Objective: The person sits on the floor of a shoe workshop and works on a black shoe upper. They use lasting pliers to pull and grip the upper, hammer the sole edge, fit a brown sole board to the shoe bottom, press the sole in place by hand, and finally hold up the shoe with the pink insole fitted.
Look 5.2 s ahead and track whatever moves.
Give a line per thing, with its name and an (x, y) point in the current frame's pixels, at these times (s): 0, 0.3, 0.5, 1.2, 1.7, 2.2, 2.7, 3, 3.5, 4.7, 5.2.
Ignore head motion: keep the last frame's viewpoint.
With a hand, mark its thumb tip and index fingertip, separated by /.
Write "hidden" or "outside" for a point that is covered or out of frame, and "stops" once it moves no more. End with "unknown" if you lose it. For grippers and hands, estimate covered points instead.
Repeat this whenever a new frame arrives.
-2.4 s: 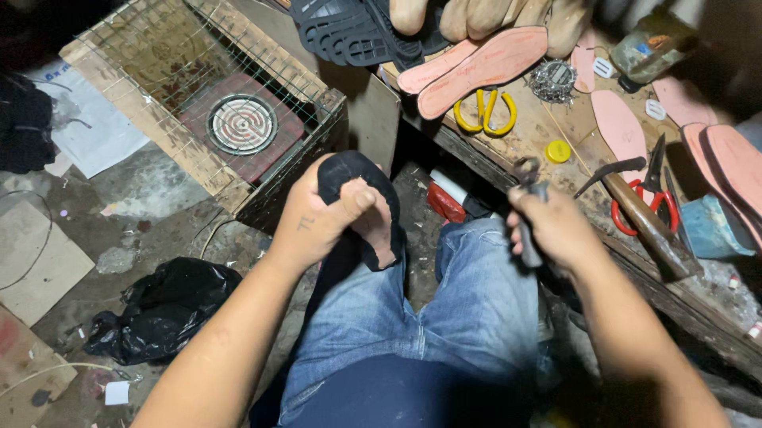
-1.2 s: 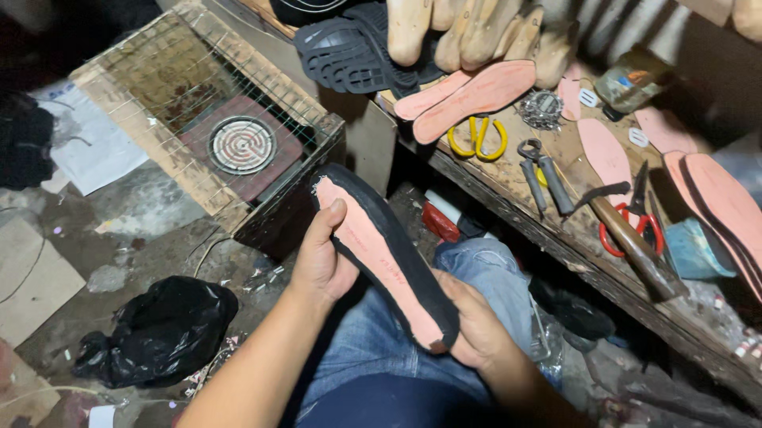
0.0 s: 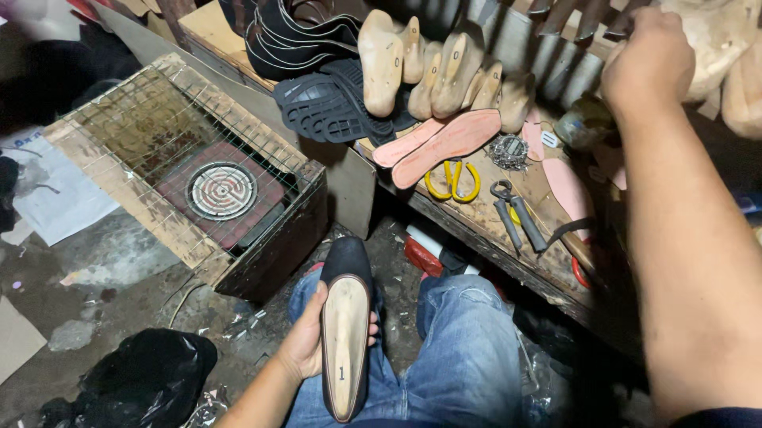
black shoe on a wooden last: (345, 327) (349, 328) (357, 330) (383, 365) (371, 330) (369, 335) (361, 331) (361, 332) (377, 338) (397, 318) (398, 321)
black strap with brown edging: hidden hidden (651, 112) (390, 318) (360, 309) (358, 344) (355, 341) (359, 339) (366, 359) hidden hidden
left hand: (319, 282)/(370, 302) (324, 287)/(370, 305) (342, 298)/(371, 304) (394, 335)/(378, 283) (362, 341)/(361, 296) (332, 325)/(360, 312) (319, 332)/(353, 329) (320, 332)/(361, 333) (328, 355)/(373, 345) (395, 350)/(383, 284) (395, 349)/(388, 297)

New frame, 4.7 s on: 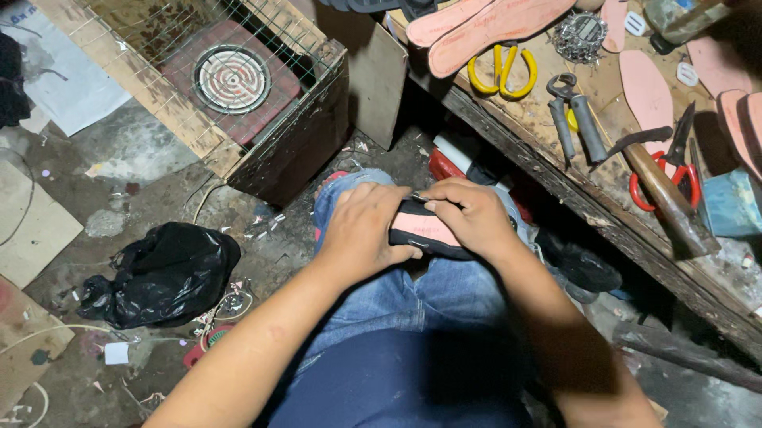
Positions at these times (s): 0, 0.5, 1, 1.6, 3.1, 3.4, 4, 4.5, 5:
wooden-handled cobbler's hammer: (662, 190) (662, 190) (662, 190) (662, 190) (662, 190) (662, 190) (655, 178) (482, 254) (468, 239)
left hand: (415, 258)/(408, 188) (415, 257)/(412, 203) (417, 258)/(414, 214) (415, 254)/(411, 243) (404, 248)/(413, 211) (407, 239)/(414, 217) (402, 220)/(396, 199) (418, 248)/(400, 199) (420, 245)/(402, 196)
right hand: (432, 207)/(426, 197) (442, 213)/(430, 204) (447, 221)/(427, 213) (439, 228)/(424, 220) (421, 252)/(421, 234) (423, 239)/(423, 229) (649, 190)/(674, 173) (484, 268)/(484, 240) (467, 258)/(461, 221)

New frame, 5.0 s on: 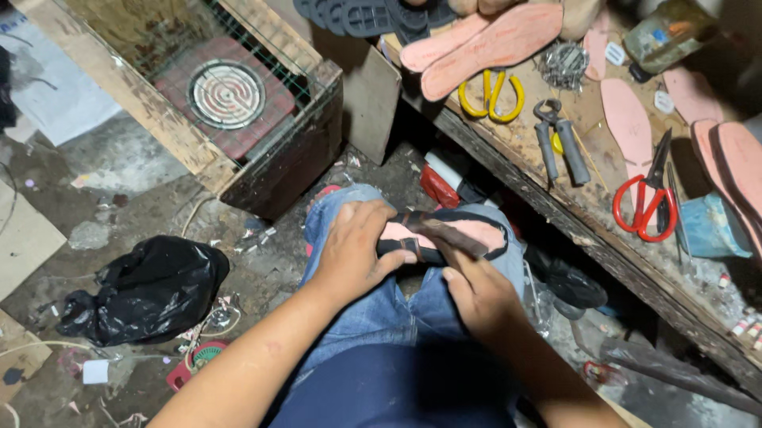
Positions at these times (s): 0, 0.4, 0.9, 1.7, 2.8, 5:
black shoe on a wooden last: (423, 237) (426, 237) (430, 243) (431, 215) (431, 237) hidden
black strap with brown edging: (410, 240) (413, 225) (420, 227) (434, 229) (436, 216) hidden
wooden-handled cobbler's hammer: (458, 259) (459, 265) (632, 189) (643, 200) stops
left hand: (411, 263)/(394, 214) (408, 267)/(399, 213) (404, 257)/(415, 212) (431, 252)/(448, 226) (424, 243)/(436, 221) (318, 201)/(330, 195)
right hand: (457, 277)/(451, 240) (456, 281)/(454, 249) (613, 200)/(639, 171) (438, 327)/(468, 247) (465, 328)/(489, 253) unknown

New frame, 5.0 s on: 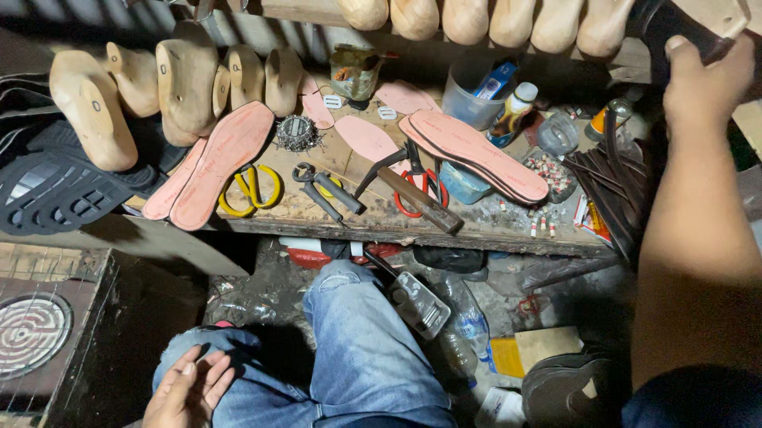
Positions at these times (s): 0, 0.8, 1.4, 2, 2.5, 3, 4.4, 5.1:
black shoe on a wooden last: hidden (693, 122) (234, 358) (245, 384) (256, 365) (268, 360) (265, 363) (286, 352)
black strap with brown edging: hidden hidden hidden hidden (252, 361) (268, 374) (271, 365) (281, 357)
left hand: (188, 361)/(201, 344) (216, 358)/(221, 341) (216, 363)/(228, 331) (206, 378)/(240, 358) (247, 375)/(257, 340) (254, 374)/(258, 342) (225, 374)/(260, 347) (234, 379)/(268, 372)

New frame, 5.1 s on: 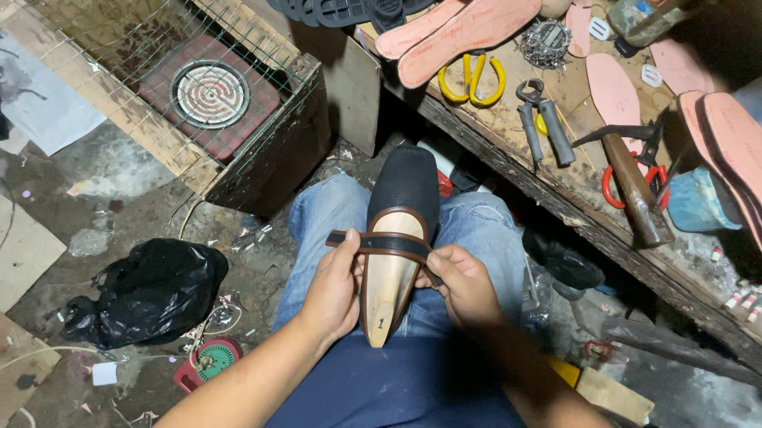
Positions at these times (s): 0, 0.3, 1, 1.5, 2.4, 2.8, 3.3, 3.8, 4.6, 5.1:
black shoe on a wooden last: (396, 243) (397, 250) (414, 249) (415, 227) stops
black strap with brown edging: (391, 244) (394, 257) (401, 269) hidden hidden hidden (406, 211) (399, 217) hidden hidden
left hand: (352, 236)/(378, 249) (356, 246)/(382, 254) (378, 249)/(395, 211) (405, 256)/(404, 181) (409, 254)/(396, 202) (409, 253)/(396, 205) (410, 257)/(394, 220) (410, 259)/(391, 214) (415, 254)/(408, 236) (398, 241)/(393, 235)
right hand: (434, 259)/(425, 260) (428, 270)/(416, 266) (436, 287)/(429, 250) (404, 280)/(393, 259) (420, 209)/(412, 202) (431, 211)/(411, 207) (426, 230)/(404, 223) (422, 236)/(400, 228) (423, 224)/(409, 210) (429, 225)/(411, 213)

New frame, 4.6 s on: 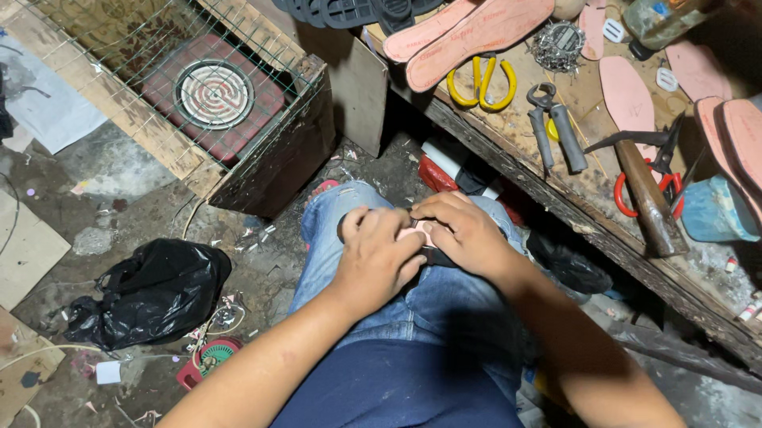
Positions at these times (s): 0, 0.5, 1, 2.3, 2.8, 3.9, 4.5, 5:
wooden-handled cobbler's hammer: (644, 191) (644, 191) (644, 191) (644, 191) (638, 178) (445, 265) (459, 255) (614, 242)
black strap with brown edging: hidden hidden hidden (403, 232) (407, 229) (407, 213) (407, 230) (408, 223)
left hand: (421, 261)/(414, 243) (404, 247)/(398, 241) (403, 246)/(400, 234) (396, 251)/(395, 218) (401, 245)/(404, 205) (406, 258)/(402, 203) (404, 257)/(399, 205) (403, 261)/(399, 188)
right hand: (429, 229)/(416, 215) (435, 230)/(417, 218) (432, 230)/(418, 220) (422, 247)/(417, 219) (631, 181)/(651, 165) (438, 282)/(436, 252) (447, 263)/(452, 230) (585, 255)/(630, 214)

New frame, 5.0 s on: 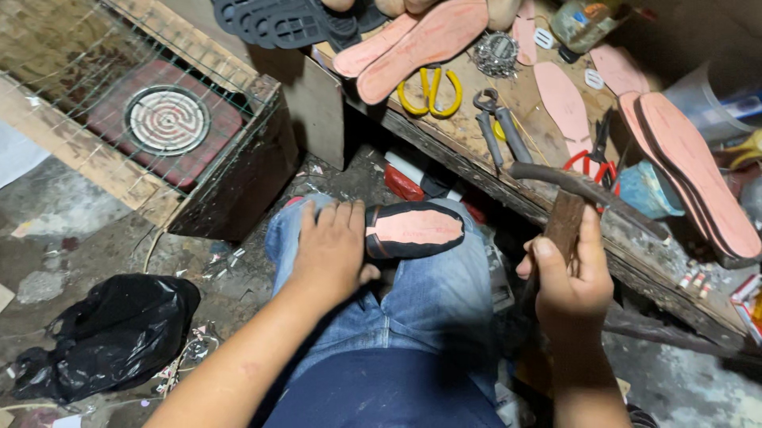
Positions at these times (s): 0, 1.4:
wooden-handled cobbler's hammer: (562, 228) (591, 192)
black shoe on a wooden last: (387, 231) (393, 263)
black strap with brown edging: (375, 231) (389, 279)
left hand: (374, 269)/(363, 198) (379, 292)/(404, 246)
right hand: (540, 244)/(575, 202) (404, 298)/(435, 205)

